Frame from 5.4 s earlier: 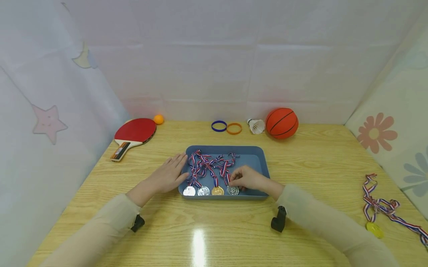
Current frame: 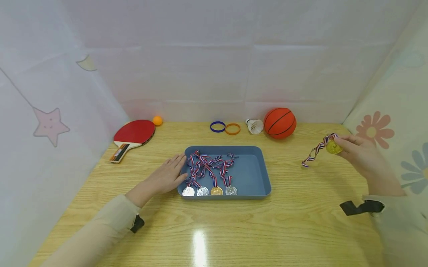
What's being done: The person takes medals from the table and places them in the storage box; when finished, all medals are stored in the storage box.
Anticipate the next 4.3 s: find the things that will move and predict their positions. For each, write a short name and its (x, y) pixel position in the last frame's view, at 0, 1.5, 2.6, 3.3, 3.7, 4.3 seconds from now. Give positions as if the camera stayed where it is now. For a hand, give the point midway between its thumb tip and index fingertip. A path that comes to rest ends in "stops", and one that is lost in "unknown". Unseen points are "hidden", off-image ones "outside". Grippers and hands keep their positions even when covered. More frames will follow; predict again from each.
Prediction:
gold medal with striped ribbon: (332, 146) (253, 148) (243, 184) (245, 189) stops
right hand: (329, 142) (245, 143) (237, 179) (240, 186) (239, 187) (248, 171)

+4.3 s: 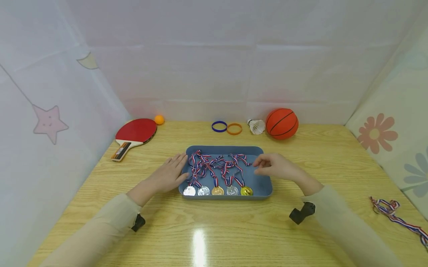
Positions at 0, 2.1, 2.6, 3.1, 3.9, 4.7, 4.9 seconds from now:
silver medal with striped ribbon: (399, 220) (399, 220) (406, 219) (410, 218) (386, 194) (342, 159) (332, 152)

